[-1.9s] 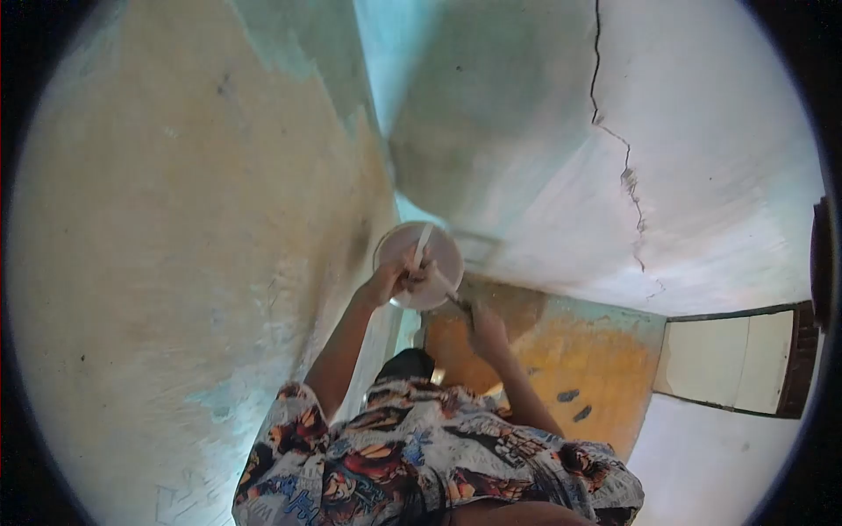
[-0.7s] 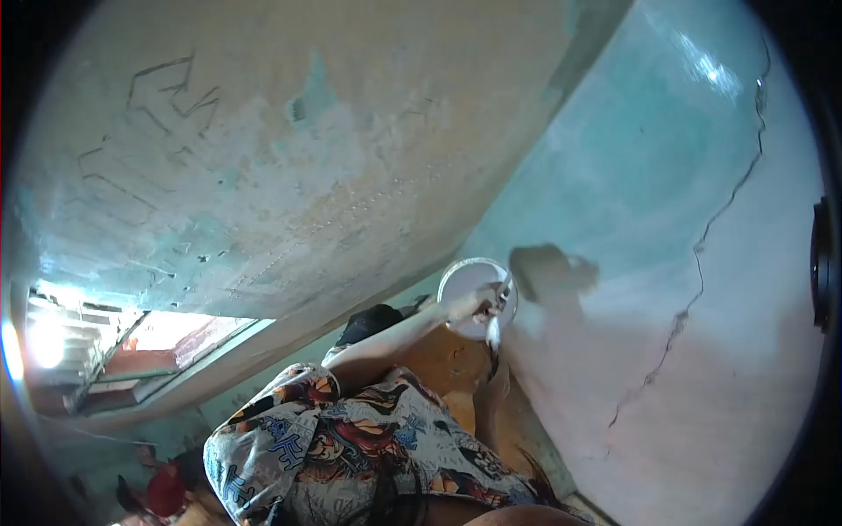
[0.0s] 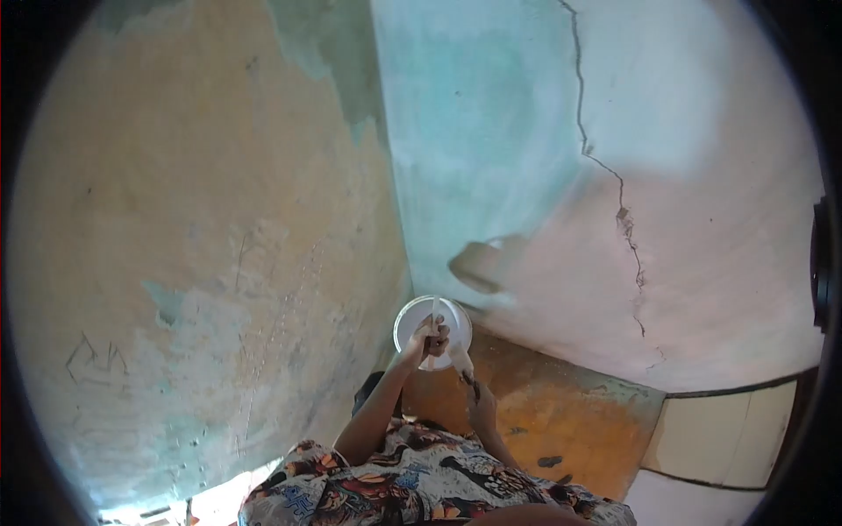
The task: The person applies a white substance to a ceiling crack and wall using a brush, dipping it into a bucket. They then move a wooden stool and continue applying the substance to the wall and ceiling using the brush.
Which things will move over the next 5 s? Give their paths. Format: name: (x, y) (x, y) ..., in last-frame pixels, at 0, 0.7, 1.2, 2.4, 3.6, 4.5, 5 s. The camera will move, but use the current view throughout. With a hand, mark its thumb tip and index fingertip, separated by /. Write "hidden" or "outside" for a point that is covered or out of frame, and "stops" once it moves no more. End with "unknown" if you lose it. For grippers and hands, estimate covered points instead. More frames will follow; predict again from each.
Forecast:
white paint bucket: (433, 333) (447, 325) (453, 326) (462, 310) (477, 320) (477, 309) (459, 309)
paint brush: (466, 371) hidden hidden (605, 173) (655, 207) (614, 131) (555, 224)
left hand: (438, 332)/(439, 324) (450, 328)/(450, 318) (452, 325)/(454, 315) (461, 308)/(462, 299) (471, 313)/(472, 305) (467, 310)/(470, 300) (449, 312)/(455, 301)
right hand: (475, 393)/(474, 382) (545, 442)/(545, 438) (550, 440)/(550, 436) (602, 205)/(613, 179) (644, 236)/(658, 220) (607, 163)/(618, 139) (560, 240)/(556, 242)

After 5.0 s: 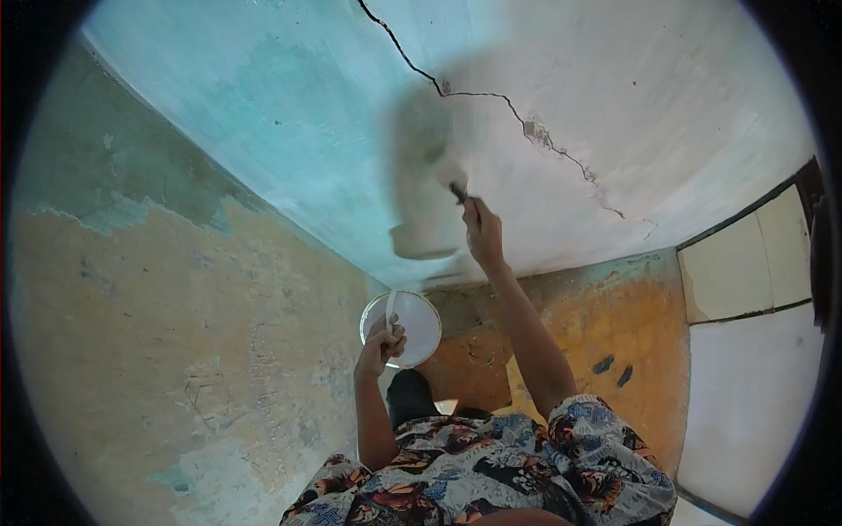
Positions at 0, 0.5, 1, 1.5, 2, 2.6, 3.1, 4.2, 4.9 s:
white paint bucket: (401, 329) (392, 321) (385, 312) (376, 318) (381, 315) (396, 327) (381, 322) (525, 324) (518, 311)
paint brush: (454, 188) (452, 204) (455, 166) (452, 202) (454, 202) (457, 192) (462, 266) (570, 315) (554, 310)
left hand: (393, 338)/(394, 323) (379, 334)/(380, 320) (372, 330)/(373, 315) (365, 335)/(368, 318) (377, 339)/(379, 321) (390, 350)/(390, 333) (385, 353)/(383, 337) (434, 345)/(427, 335) (441, 337)/(439, 334)
right hand: (467, 203)/(465, 206) (457, 210)/(452, 234) (458, 179)/(450, 201) (455, 202)/(453, 224) (457, 215)/(448, 221) (459, 206)/(450, 219) (466, 275)/(466, 297) (568, 335)/(556, 340) (549, 321)/(539, 326)

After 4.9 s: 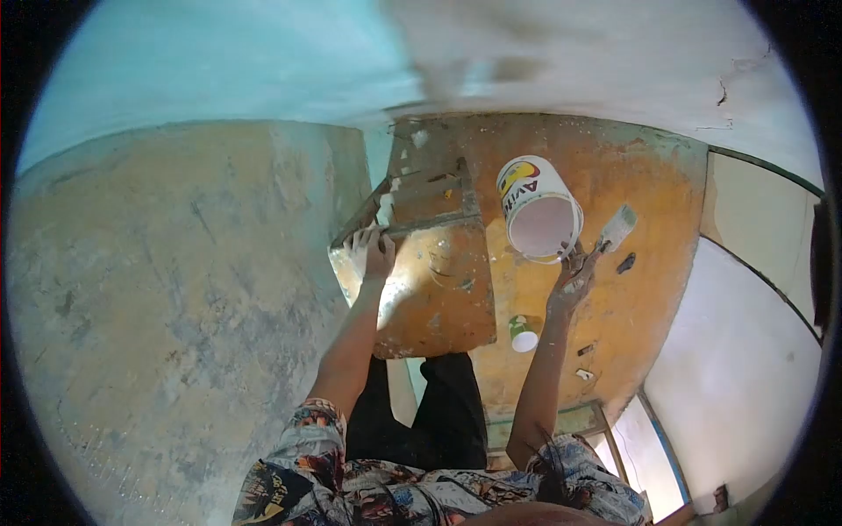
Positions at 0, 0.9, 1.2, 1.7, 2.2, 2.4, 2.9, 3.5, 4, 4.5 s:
white paint bucket: (539, 213) (528, 200) (528, 196) (515, 220) (516, 237) (515, 235) (506, 218) (539, 273) (552, 350) (544, 364)
paint brush: (612, 237) (577, 213) (568, 205) (569, 228) (569, 244) (568, 246) (567, 232) (610, 293) (592, 357) (570, 356)
left hand: (386, 237)/(382, 229) (387, 237)/(385, 229) (388, 238)/(387, 231) (388, 243)/(387, 235) (387, 254)/(382, 241) (388, 251)/(383, 239) (398, 257)/(386, 244) (401, 256)/(384, 241) (430, 361)/(435, 362) (521, 373)/(525, 366)
right hand: (598, 257)/(576, 259) (559, 227)/(545, 215) (549, 218)/(536, 210) (549, 235)/(542, 220) (551, 249)/(543, 236) (550, 243)/(542, 233) (557, 240)/(554, 222) (595, 299)/(593, 281) (586, 360)/(579, 355) (564, 365)/(556, 357)

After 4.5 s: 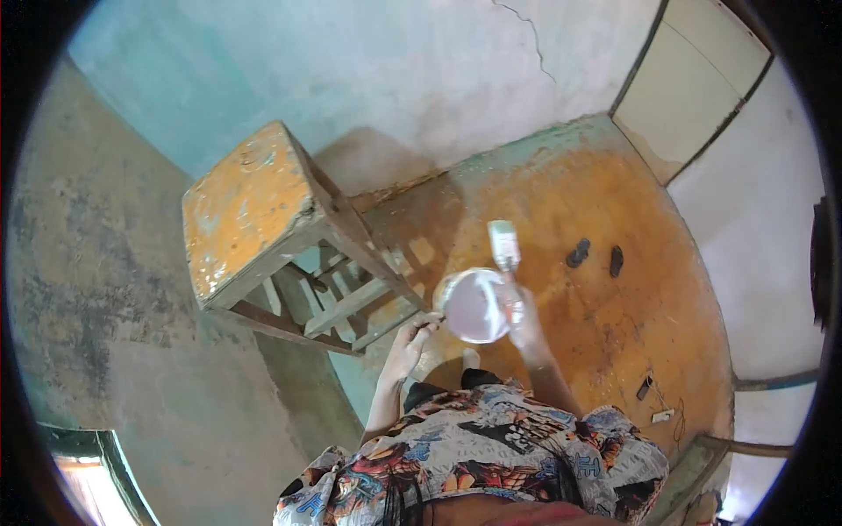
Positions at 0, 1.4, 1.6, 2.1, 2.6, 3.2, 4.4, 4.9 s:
white paint bucket: (475, 305) (470, 314) (456, 320) (395, 368) (365, 427) (358, 452) (352, 442) (354, 431)
paint brush: (507, 258) (465, 277) (441, 286) (370, 336) (348, 383) (316, 418) (309, 425) (314, 398)
wooden stool with orange top: (289, 243) (289, 243) (289, 243) (289, 243) (318, 237) (314, 227) (389, 164) (381, 131)
left hand: (430, 330)/(439, 321) (467, 315)/(459, 301) (453, 328)/(444, 316) (394, 373)/(398, 373) (375, 422)/(374, 420) (354, 445)/(352, 444) (345, 445)/(339, 438) (346, 424)/(352, 425)
right hand: (508, 279)/(492, 283) (475, 307)/(462, 299) (458, 318)/(443, 307) (390, 211)/(374, 216) (345, 141)/(323, 158) (385, 147)/(356, 156) (527, 202)/(502, 129) (422, 93)/(403, 94)

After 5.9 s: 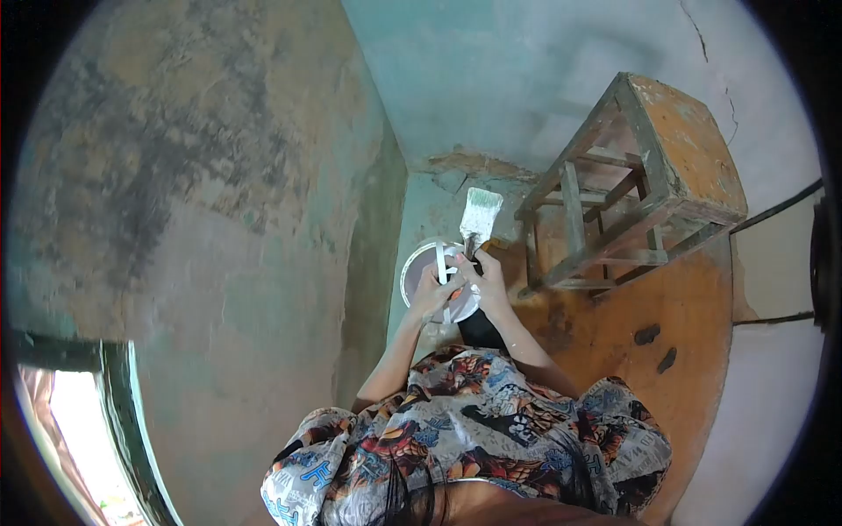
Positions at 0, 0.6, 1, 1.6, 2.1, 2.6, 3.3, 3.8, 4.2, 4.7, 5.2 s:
white paint bucket: (441, 280) (465, 146) (426, 112) (425, 64) (427, 64) (424, 70) (440, 67) (439, 76) (426, 84) (394, 107) (360, 88)
paint brush: (475, 230) (547, 111) (505, 80) (437, 71) (441, 75) (474, 72) (494, 41) (496, 90) (482, 105) (457, 94) outside
left hand: (467, 275)/(465, 272) (468, 134)/(473, 157) (429, 98)/(428, 104) (423, 34)/(431, 43) (425, 35)/(431, 44) (424, 41)/(433, 47) (437, 38)/(446, 42) (439, 48)/(446, 54) (425, 61)/(435, 70) (391, 85)/(400, 92) (361, 68)/(368, 73)
right hand: (462, 258)/(460, 261) (554, 127)/(554, 133) (528, 84)/(527, 83) (442, 91)/(443, 90) (442, 96)/(439, 96) (505, 76)/(495, 70) (530, 51)/(520, 38) (527, 104)/(519, 90) (512, 119)/(508, 110) (479, 108)/(477, 97) outside

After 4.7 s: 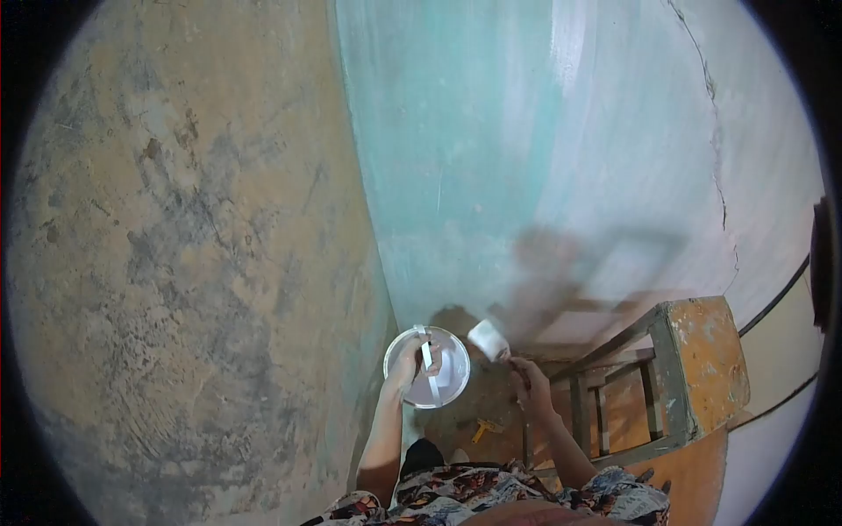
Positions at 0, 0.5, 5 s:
white paint bucket: (426, 367) (388, 330) (394, 306)
paint brush: (496, 347) (454, 36) (418, 39)
left hand: (426, 336)/(435, 344) (392, 299)/(399, 308) (399, 286)/(400, 284)
right hand: (516, 370)/(517, 356) (468, 75)/(467, 49) (436, 55)/(430, 48)

